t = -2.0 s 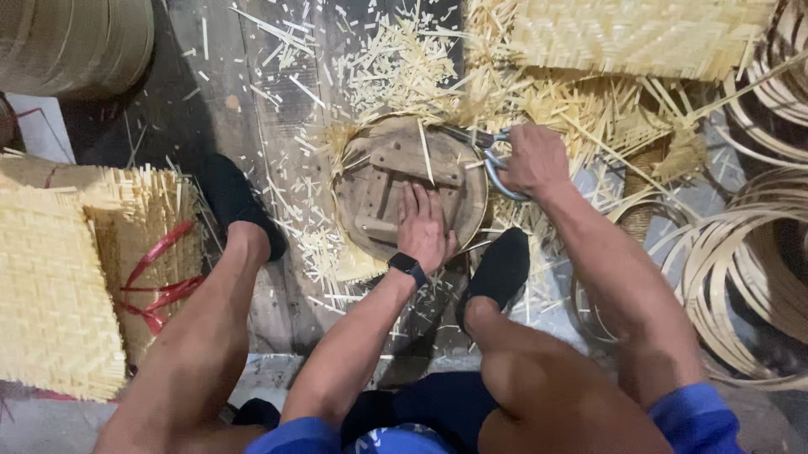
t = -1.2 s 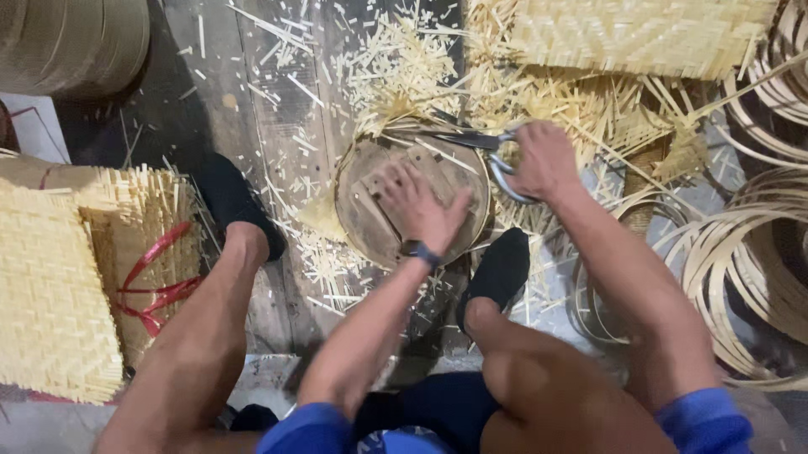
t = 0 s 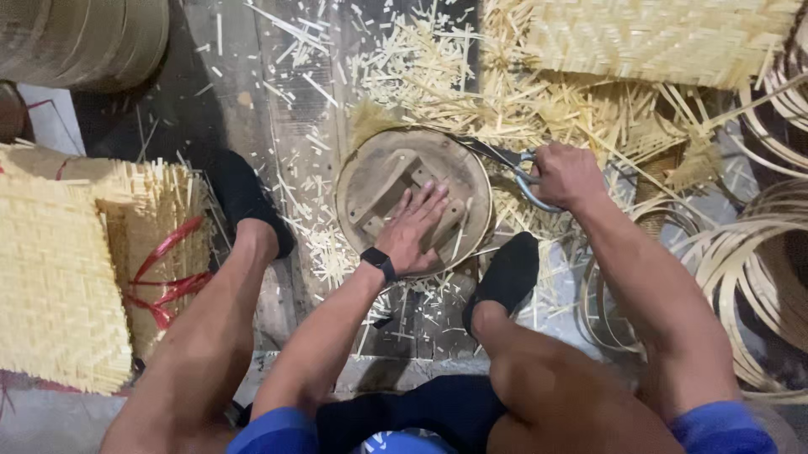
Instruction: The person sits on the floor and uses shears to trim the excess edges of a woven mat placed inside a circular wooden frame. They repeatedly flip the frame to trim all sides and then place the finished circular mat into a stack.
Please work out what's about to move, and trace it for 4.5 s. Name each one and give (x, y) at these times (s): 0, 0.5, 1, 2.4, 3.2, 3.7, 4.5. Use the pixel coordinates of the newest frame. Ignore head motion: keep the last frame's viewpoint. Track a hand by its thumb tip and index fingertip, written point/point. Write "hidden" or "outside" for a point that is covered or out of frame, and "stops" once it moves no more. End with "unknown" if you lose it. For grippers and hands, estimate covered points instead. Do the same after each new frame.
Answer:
metal shears: (518, 164) (516, 163) (519, 156) (520, 163) (552, 144) (577, 169) (577, 169)
round wooden mold with handle: (414, 202) (412, 199) (415, 194) (420, 207) (428, 207) (436, 216) (427, 210)
round woven bamboo tray: (414, 202) (412, 199) (415, 194) (420, 207) (428, 207) (438, 215) (428, 210)
left hand: (432, 254)/(447, 199) (450, 219)/(415, 176) (459, 234)/(429, 183) (414, 248)/(443, 220) (425, 199)/(426, 191) (441, 146)/(440, 138) (355, 194)/(353, 197)
right hand: (525, 176)/(537, 166) (520, 175)/(542, 157) (521, 167)/(543, 149) (518, 176)/(545, 156) (562, 153)/(573, 156) (505, 202)/(507, 201) (496, 221)/(497, 222)

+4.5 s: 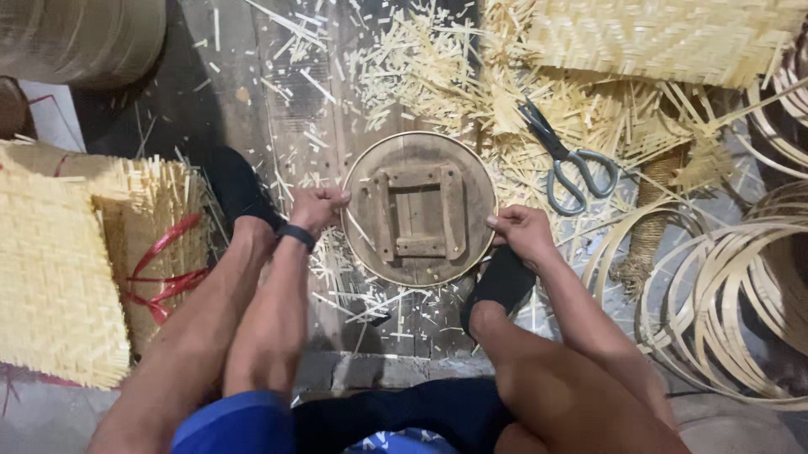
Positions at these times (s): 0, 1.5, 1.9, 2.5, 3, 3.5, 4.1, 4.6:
round wooden mold with handle: (419, 209) (424, 178) (504, 251) (475, 247) (442, 191) (415, 189) stops
round woven bamboo tray: (419, 209) (443, 227) (372, 179) outside stops
square woven bamboo mat: (656, 34) (656, 34) (656, 34) (656, 34) (656, 34) (656, 34) outside (449, 167)
left hand: (347, 193)/(345, 196) (365, 225)/(353, 215) (290, 201)/(308, 187) (367, 112)/(349, 77) (159, 222)/(132, 184) (312, 257)/(303, 228) (238, 219)/(218, 186) (367, 198)/(351, 173)
right hand: (489, 221)/(490, 221) (415, 184)/(421, 160) (533, 239)/(508, 228) (528, 211)/(481, 209) (526, 207)/(499, 190) (589, 151)/(584, 165) (701, 55)/(705, 74) (515, 215)/(524, 217)

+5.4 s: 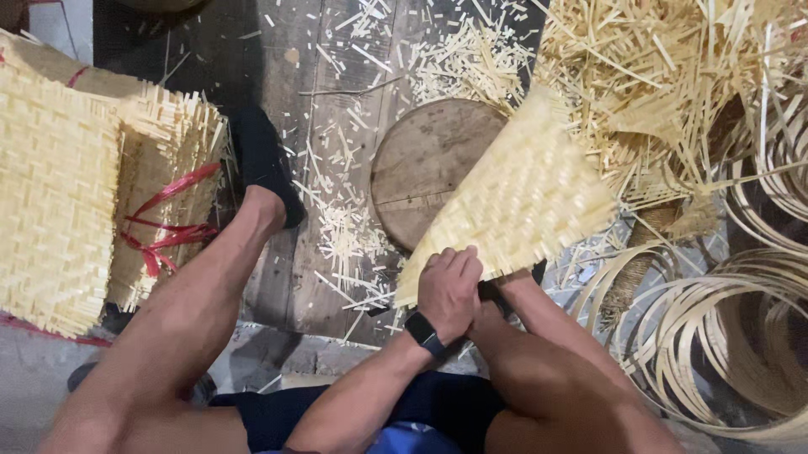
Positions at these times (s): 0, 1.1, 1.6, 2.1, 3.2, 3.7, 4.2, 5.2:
square woven bamboo mat: (515, 208) (457, 175) (448, 172) (452, 189) stops
thin bamboo hoop: hidden hidden hidden outside (511, 235) (476, 211) (446, 208) (447, 202)
left hand: (467, 266)/(473, 265) (363, 197)/(352, 188) (351, 182)/(318, 155) (309, 144)/(268, 130) (325, 140)/(348, 169) (327, 141)/(346, 169) (359, 198)/(358, 173) (362, 192)/(356, 187)
right hand: (451, 231)/(458, 190) (509, 202)/(519, 192) outside outside (706, 175)/(690, 132) (606, 189)/(601, 164) (531, 211)/(538, 203) (530, 205)/(533, 202)

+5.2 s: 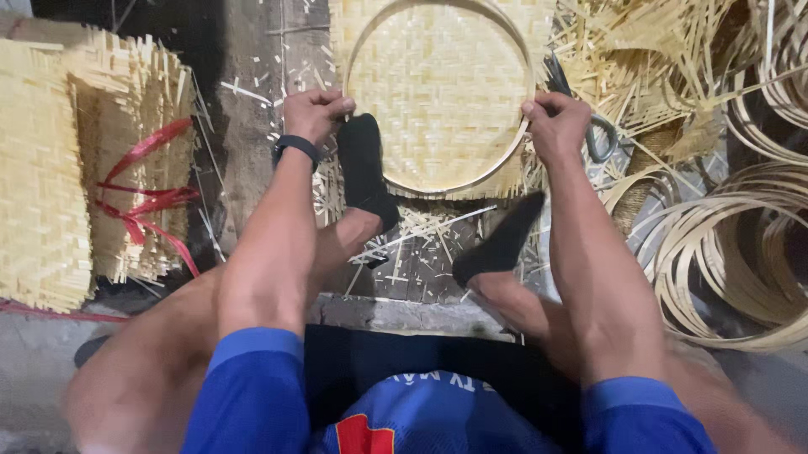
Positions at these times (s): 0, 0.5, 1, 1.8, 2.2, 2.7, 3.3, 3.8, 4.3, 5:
metal shears: (583, 116) (583, 116) (583, 116) (583, 116) (583, 116) (583, 116) (573, 123) (562, 132) (585, 133) (585, 133)
square woven bamboo mat: (438, 91) (438, 91) (438, 91) (452, 77) (450, 94) (449, 84) (432, 94) (417, 112) (450, 107) (452, 111)
thin bamboo hoop: (438, 93) (438, 90) (456, 85) (455, 63) (453, 87) (450, 83) (432, 96) (417, 112) (450, 108) (452, 120)
right hand: (527, 104)/(530, 101) (528, 109)/(530, 103) (407, 187)/(404, 132) outside (527, 30)/(516, 66) outside/(424, 19) (469, 23)/outside (578, 160)/(598, 144) (548, 103)/(521, 101) (597, 85)/(542, 91)

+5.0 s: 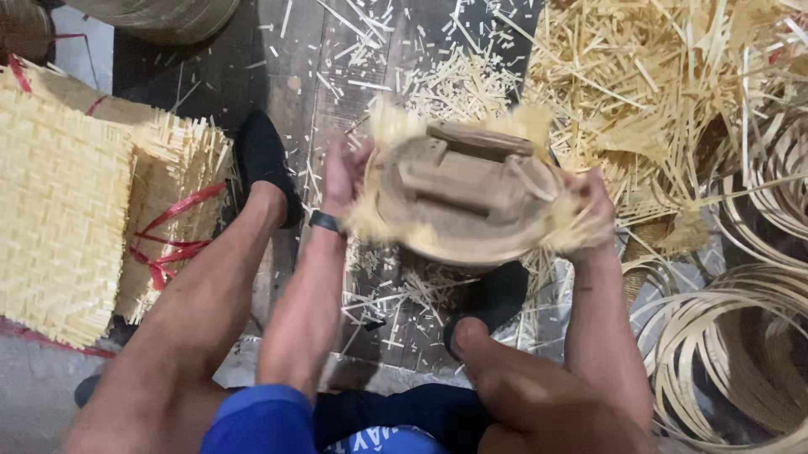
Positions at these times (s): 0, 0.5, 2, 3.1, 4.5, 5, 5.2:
metal shears: (581, 216) (581, 216) (535, 215) (530, 186) (515, 187) (521, 184) (537, 196)
round wooden mold with handle: (465, 187) (446, 188) (445, 190) (438, 194) (440, 205) stops
square woven bamboo mat: (462, 189) (448, 189) (444, 190) (440, 194) (443, 204) stops
thin bamboo hoop: (462, 197) (448, 189) (444, 190) (440, 194) (443, 204) stops
left hand: (342, 143)/(371, 148) (437, 205)/(395, 177) (479, 224)/(480, 180) (442, 248)/(471, 206) (453, 256)/(458, 206) (432, 244)/(455, 211) (459, 234)/(445, 185)
right hand: (594, 172)/(544, 174) (472, 187)/(480, 152) (532, 231)/(553, 225) (526, 199)/(545, 190) (521, 196)/(534, 188) (531, 193)/(540, 189) (538, 211)/(547, 195)

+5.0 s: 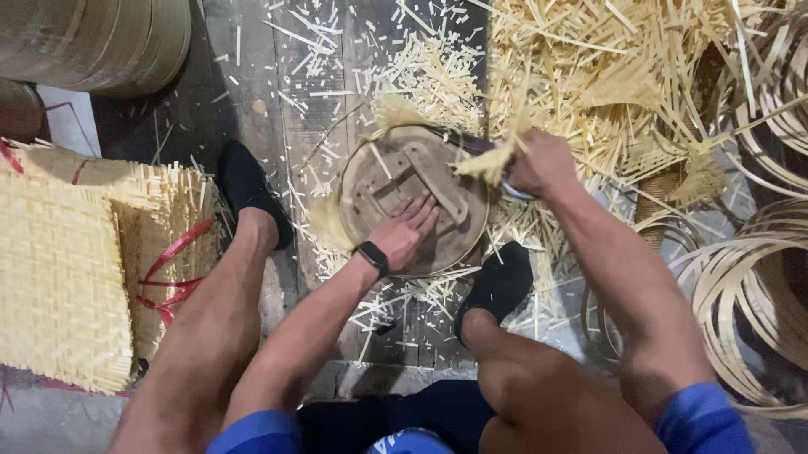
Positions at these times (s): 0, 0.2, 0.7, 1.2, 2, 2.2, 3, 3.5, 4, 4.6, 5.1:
metal shears: (500, 161) (518, 171) (521, 183) (499, 163) (526, 186) (499, 186) (484, 150) (579, 149) (571, 172) stops
left hand: (419, 240)/(434, 204) (442, 227)/(418, 180) (448, 230)/(435, 173) (432, 247)/(447, 195) (457, 233)/(430, 187) (455, 237)/(432, 188) (421, 266)/(439, 211) (417, 207)/(423, 199) (426, 141)/(421, 133) (345, 187)/(341, 194) (393, 245)/(387, 247)
right hand: (515, 168)/(526, 161) (525, 186)/(532, 166) (513, 186)/(528, 162) (505, 171)/(524, 151) (520, 183)/(530, 162) (503, 170)/(516, 146) (511, 166)/(518, 154) (567, 178)/(597, 166) (482, 199)/(487, 199) (482, 226)/(484, 229) (493, 207)/(498, 205)

